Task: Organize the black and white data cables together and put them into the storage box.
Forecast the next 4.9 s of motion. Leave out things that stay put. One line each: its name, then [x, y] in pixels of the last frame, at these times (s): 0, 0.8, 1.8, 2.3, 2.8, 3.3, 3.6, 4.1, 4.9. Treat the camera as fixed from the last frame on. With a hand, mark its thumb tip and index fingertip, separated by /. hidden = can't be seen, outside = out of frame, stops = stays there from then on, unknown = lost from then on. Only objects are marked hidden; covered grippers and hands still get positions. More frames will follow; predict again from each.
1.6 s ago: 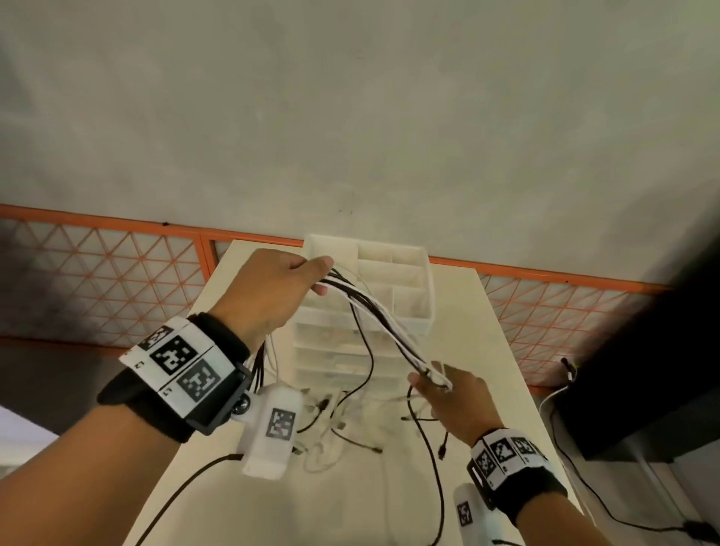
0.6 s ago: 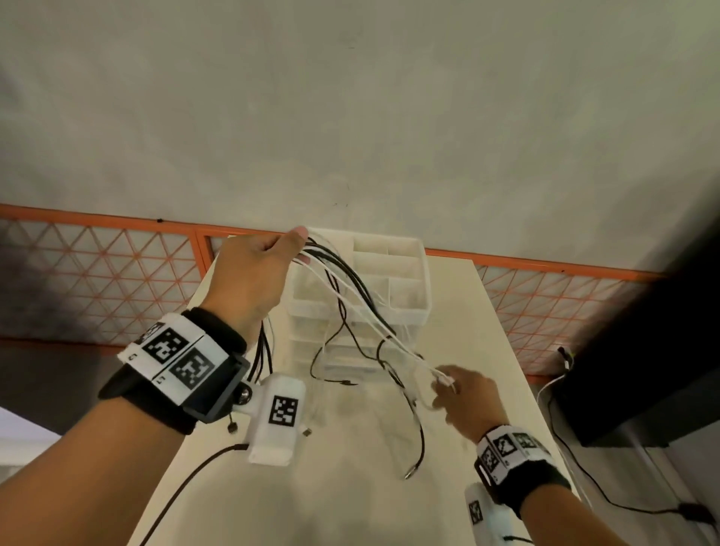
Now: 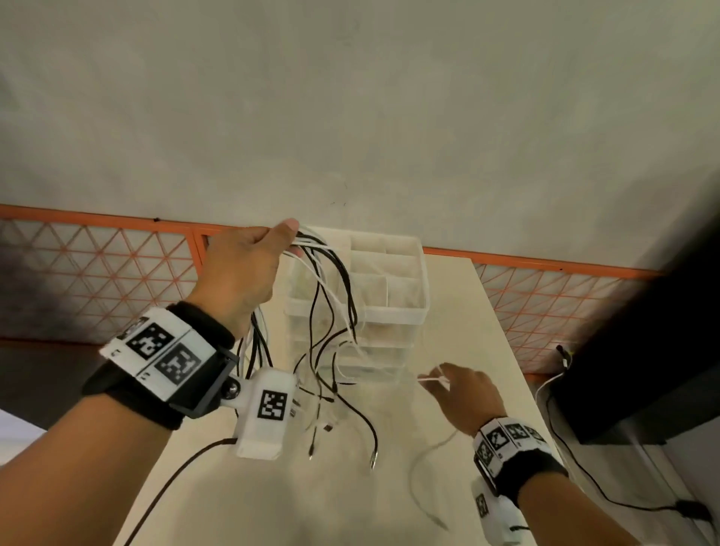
bundle of black and white data cables: [326, 276] [365, 312] [369, 281] [389, 312] [388, 323] [390, 280] [374, 328] [397, 395] [353, 359]
left hand: [293, 219]/[302, 253] [353, 271]/[349, 307] [344, 235]/[348, 272] [389, 273]/[385, 310] [335, 315]/[325, 375] [302, 281]/[284, 328] [312, 292]/[298, 333] [332, 338]/[312, 374] [337, 361]/[329, 383]
right hand: [420, 376]/[430, 378] [376, 346]/[382, 364] [421, 370]/[436, 373] [367, 322]/[380, 328] [461, 314]/[455, 323] [493, 288]/[482, 270] [450, 388]/[445, 386] [462, 396]/[449, 379] [346, 368]/[329, 324]

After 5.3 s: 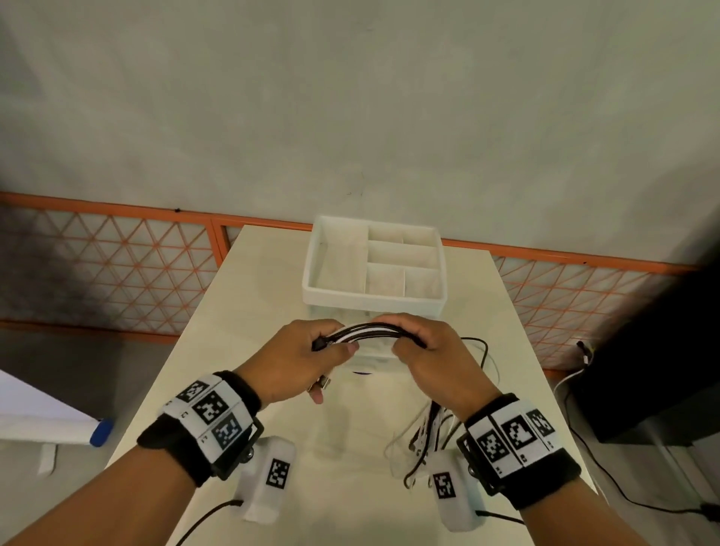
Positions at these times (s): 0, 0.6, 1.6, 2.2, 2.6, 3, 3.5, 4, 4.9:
bundle of black and white data cables: [377, 332] [403, 343] [399, 348] [397, 334] [405, 329] [391, 340] [388, 273] [354, 339] [363, 325]
left hand: [355, 345]/[355, 352] [341, 278]/[370, 318] [363, 309]/[373, 325] [342, 306]/[338, 330] [405, 287]/[389, 364] [393, 309]/[380, 373] [348, 265]/[365, 302] [381, 311]/[375, 342] [387, 304]/[389, 331]
right hand: [398, 345]/[368, 322] [378, 331]/[362, 312] [372, 330]/[353, 322] [390, 340]/[416, 361] [386, 335]/[380, 344] [398, 322]/[384, 324] [430, 302]/[404, 307] [402, 329]/[374, 323] [381, 306]/[372, 265]

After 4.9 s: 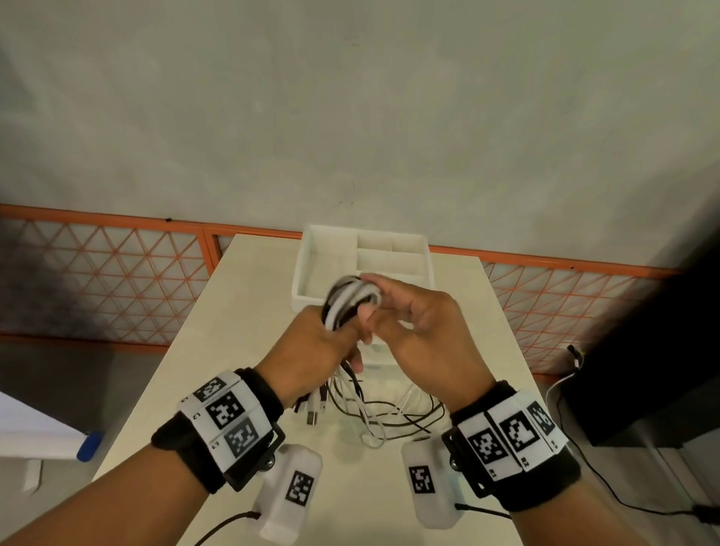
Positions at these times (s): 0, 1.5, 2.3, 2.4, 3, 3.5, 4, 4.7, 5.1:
bundle of black and white data cables: [349, 332] [345, 324] [331, 342] [335, 344] [349, 349] [319, 321] [361, 356] [335, 328] [350, 332]
left hand: [373, 311]/[374, 338] [342, 332]/[344, 357] [361, 314]/[362, 333] [363, 325]/[365, 337] [374, 340]/[382, 338] [344, 300]/[351, 298] [389, 364]/[371, 374] [346, 331]/[351, 331] [391, 295]/[386, 315]
right hand: [366, 313]/[357, 273] [402, 331]/[396, 331] [364, 356]/[346, 337] [376, 327]/[361, 286] [367, 329]/[344, 267] [353, 394]/[355, 394] [403, 370]/[412, 381] [384, 314]/[382, 325] [371, 335]/[357, 330]

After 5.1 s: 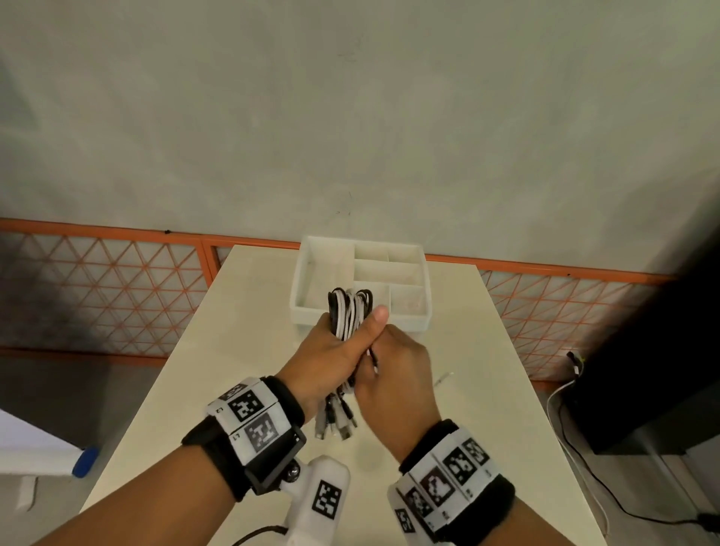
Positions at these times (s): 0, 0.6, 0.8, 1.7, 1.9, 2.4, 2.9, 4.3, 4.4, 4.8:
bundle of black and white data cables: [348, 343] [342, 343] [343, 343] [320, 325] [301, 313] [352, 365] [335, 347] [345, 351] [341, 351] [351, 347]
left hand: [387, 307]/[383, 326] [373, 308]/[386, 323] [382, 319]/[387, 322] [341, 293]/[347, 298] [322, 284]/[327, 287] [387, 367]/[391, 353] [361, 323]/[371, 330] [377, 331]/[386, 333] [371, 327]/[377, 328] [374, 333]/[379, 327]
right hand: [368, 346]/[355, 342] [348, 347]/[358, 359] [362, 346]/[356, 354] [352, 360]/[354, 324] [377, 354]/[359, 351] [382, 348]/[378, 366] [378, 332]/[364, 339] [359, 348]/[375, 366] [361, 342]/[377, 336] [333, 390]/[346, 315]

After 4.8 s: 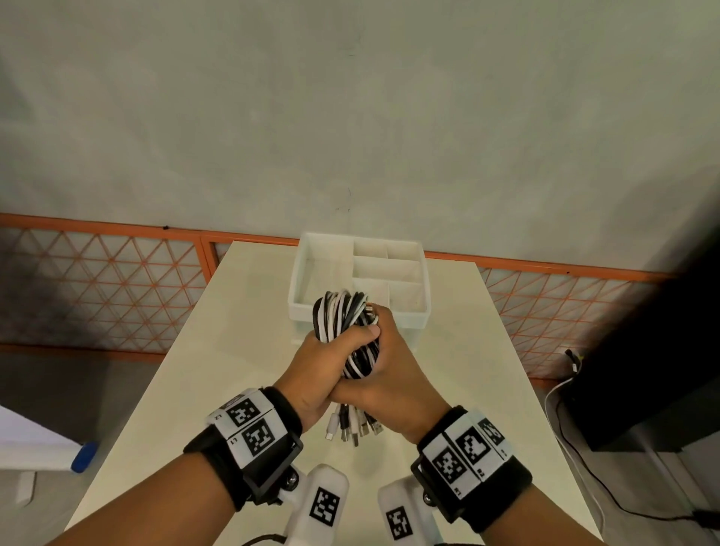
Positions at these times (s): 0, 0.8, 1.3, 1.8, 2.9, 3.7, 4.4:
bundle of black and white data cables: [349, 343] [347, 375] [372, 383] [389, 384] [342, 364] [349, 386] [354, 390]
translucent storage box drawer: [367, 363] [367, 363] [367, 363] [350, 335] [342, 387] [348, 385] [348, 385]
left hand: [372, 330]/[378, 323] [351, 378]/[349, 355] [355, 361]/[356, 373] [358, 346]/[360, 361] [324, 414]/[323, 408] [342, 391]/[339, 387] [344, 402]/[340, 377]
right hand: [331, 386]/[344, 311] [331, 419]/[341, 344] [368, 419]/[374, 358] [382, 421]/[391, 360] [350, 403]/[339, 339] [347, 419]/[333, 370] [346, 412]/[364, 393]

